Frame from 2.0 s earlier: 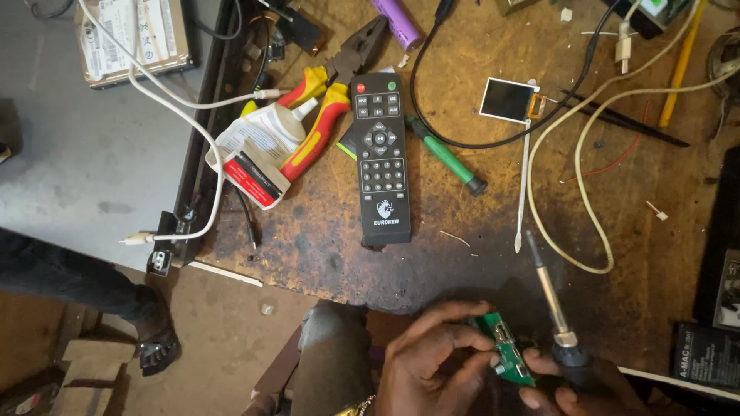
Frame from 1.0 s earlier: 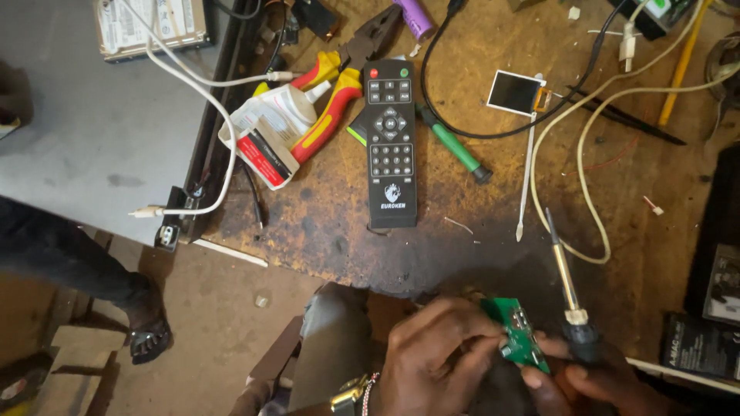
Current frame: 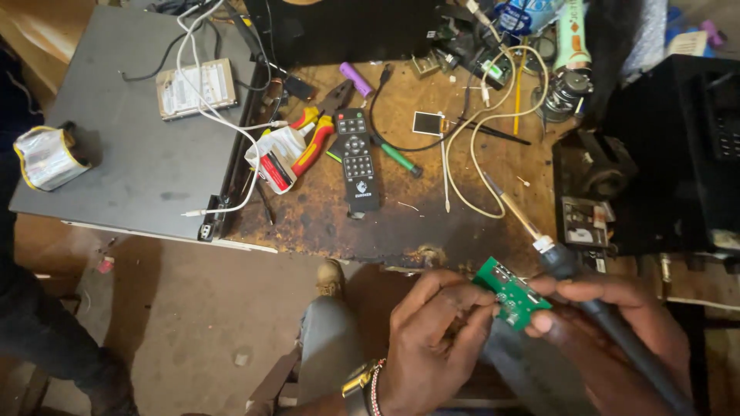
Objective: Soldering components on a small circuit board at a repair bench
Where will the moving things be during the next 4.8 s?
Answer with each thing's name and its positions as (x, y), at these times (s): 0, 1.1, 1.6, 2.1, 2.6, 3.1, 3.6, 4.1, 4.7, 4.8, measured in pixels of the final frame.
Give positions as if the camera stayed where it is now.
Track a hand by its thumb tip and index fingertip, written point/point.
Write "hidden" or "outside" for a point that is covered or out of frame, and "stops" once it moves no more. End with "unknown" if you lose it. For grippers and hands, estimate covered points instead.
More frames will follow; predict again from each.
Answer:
small green circuit board: (511, 294) (510, 325) (548, 337) (520, 355) (513, 356) (514, 353) (516, 357) stops
black-handled soldering iron: (564, 266) (568, 316) (644, 326) (609, 355) (594, 363) (593, 358) (589, 358) (595, 359) stops
tiny electronic component: hidden hidden (487, 394) (508, 395) (503, 372) (506, 371) hidden hidden hidden hidden
left hand: (490, 304)/(490, 303) (484, 337)/(486, 326) (479, 393)/(475, 398) (505, 407)/(494, 393) (498, 384)/(490, 369) (492, 373)/(500, 367) (489, 360)/(491, 361) (494, 373)/(498, 367) (491, 368)/(495, 360) (492, 370)/(495, 360)
right hand: (546, 330)/(565, 296) (537, 363)/(563, 346) (595, 353)/(654, 340) (557, 397)/(616, 385) (542, 404)/(595, 399) (541, 398)/(596, 395) (542, 399)/(588, 395) (544, 399)/(593, 396) stops

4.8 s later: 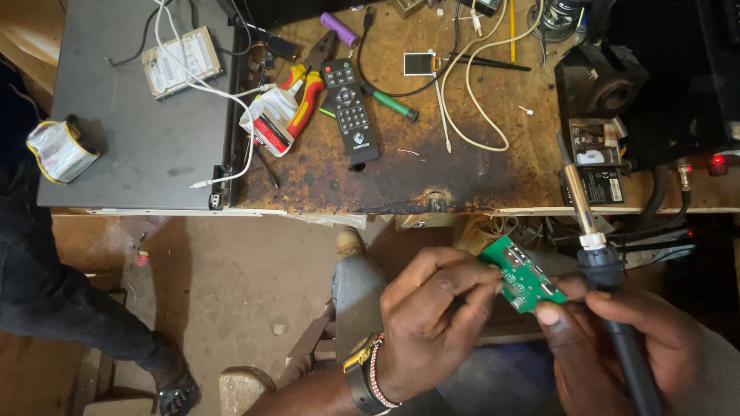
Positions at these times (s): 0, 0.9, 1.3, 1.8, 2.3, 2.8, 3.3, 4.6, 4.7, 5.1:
small green circuit board: (521, 275) (518, 275) (516, 275) (514, 276) (512, 280) (512, 289) (527, 294) (559, 331) stops
black-handled soldering iron: (601, 268) (596, 270) (596, 270) (593, 272) (587, 277) (579, 271) (590, 270) (611, 310) stops
left hand: (492, 283)/(494, 274) (501, 288)/(499, 277) (495, 290)/(497, 278) (497, 290)/(495, 274) (493, 287)/(489, 277) (492, 292)/(489, 281) (511, 299)/(510, 292) (539, 337)/(546, 330) (541, 338)/(546, 332) (555, 343)/(549, 335)
right hand: (553, 313)/(603, 301) (550, 304)/(582, 305) (547, 316)/(593, 304) (541, 320)/(599, 309) (550, 324)/(590, 308) (557, 317)/(554, 294) (567, 332)/(580, 292) (581, 366)/(597, 333) stops

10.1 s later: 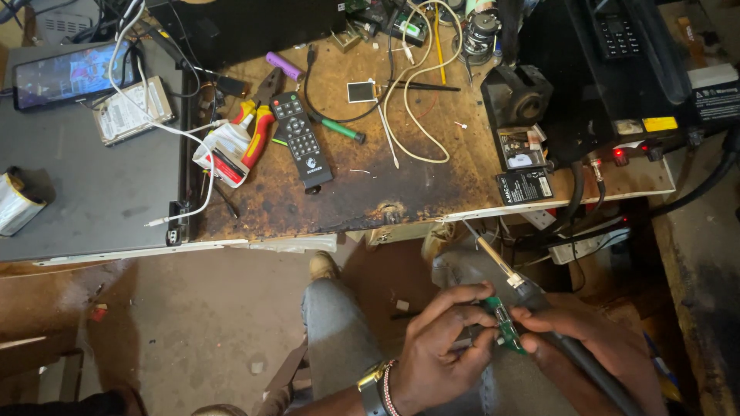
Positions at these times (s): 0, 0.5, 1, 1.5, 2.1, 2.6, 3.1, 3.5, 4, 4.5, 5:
small green circuit board: (503, 324) (500, 324) (499, 325) (501, 326) (518, 329) (510, 335) (500, 333) (497, 330) (504, 329) (503, 326) (531, 318)
black-handled soldering iron: (531, 296) (528, 297) (527, 298) (530, 297) (656, 355) (617, 338) (552, 391) (570, 361) (569, 362) (588, 341) (599, 329)
left hand: (493, 327)/(493, 317) (489, 330)/(491, 323) (489, 329)/(491, 322) (490, 331)/(491, 323) (503, 321)/(502, 328) (488, 332)/(494, 315) (464, 335)/(483, 323) (462, 327)/(480, 312) (477, 331)/(485, 314) (476, 329)/(485, 309) (516, 323)/(521, 299)
right hand: (532, 342)/(516, 314) (525, 347)/(518, 319) (523, 348)/(516, 320) (529, 345)/(519, 317) (668, 341)/(659, 356) (654, 328)/(624, 325) (566, 381)/(543, 320) (583, 355)/(565, 326) (603, 356)/(569, 334) (629, 336)/(587, 321) (635, 317)/(599, 315)

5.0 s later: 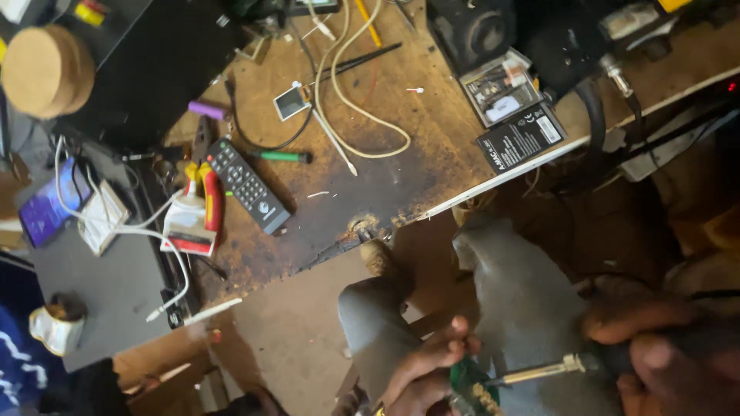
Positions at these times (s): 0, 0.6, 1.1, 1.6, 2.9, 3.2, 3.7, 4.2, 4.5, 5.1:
small green circuit board: (474, 389) (434, 394) (426, 414) (434, 414) (423, 415) (425, 410) (421, 397) (449, 391) (449, 395) (441, 398)
black-handled soldering iron: (604, 357) (612, 323) (624, 316) (606, 317) (597, 306) (592, 307) (587, 301) (605, 282) (599, 286) (591, 291)
left hand: (451, 403)/(463, 361) (421, 389)/(426, 388) (408, 411)/(418, 408) (420, 414)/(423, 408) outside/(410, 415) (417, 411)/(410, 411) (413, 401)/(407, 396) (438, 395)/(434, 390) (436, 398)/(436, 397) (433, 405)/(429, 398)
right hand: (648, 343)/(610, 329) (648, 297)/(621, 301) (644, 289)/(631, 288) (632, 286)/(606, 288) (619, 270)/(591, 280) (616, 272)/(589, 283) (610, 277)/(583, 280) (629, 250)/(596, 264) (624, 254)/(588, 265) (613, 259)/(578, 273)

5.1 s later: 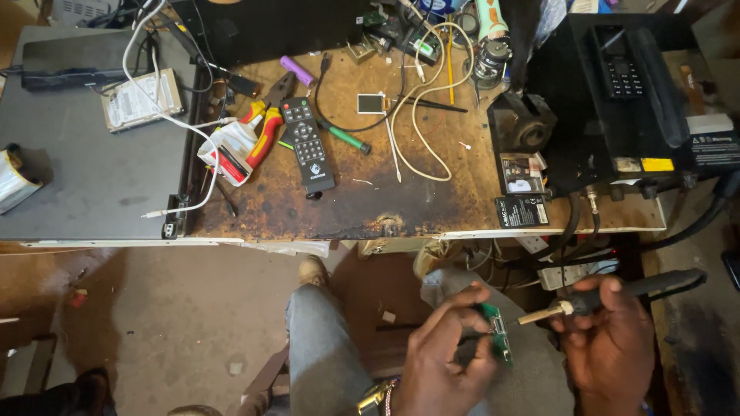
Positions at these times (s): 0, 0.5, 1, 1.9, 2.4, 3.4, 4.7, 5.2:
small green circuit board: (496, 333) (510, 324) (516, 319) (511, 316) (513, 317) (507, 317) (467, 334) (458, 330)
black-handled soldering iron: (587, 302) (598, 297) (596, 294) (596, 293) (598, 295) (595, 294) (556, 336) (570, 321)
left hand: (482, 340)/(487, 330) (493, 327)/(500, 325) (504, 326)/(507, 321) (500, 322)/(502, 315) (505, 322)/(504, 312) (496, 320)/(496, 314) (462, 341)/(452, 325) (450, 345)/(440, 305)
right hand: (613, 279)/(578, 290) (625, 274)/(590, 283) (624, 272)/(589, 280) (625, 274)/(588, 283) (627, 274)/(592, 282) (626, 273)/(589, 284) (580, 315)/(555, 319) (604, 311)/(567, 308)

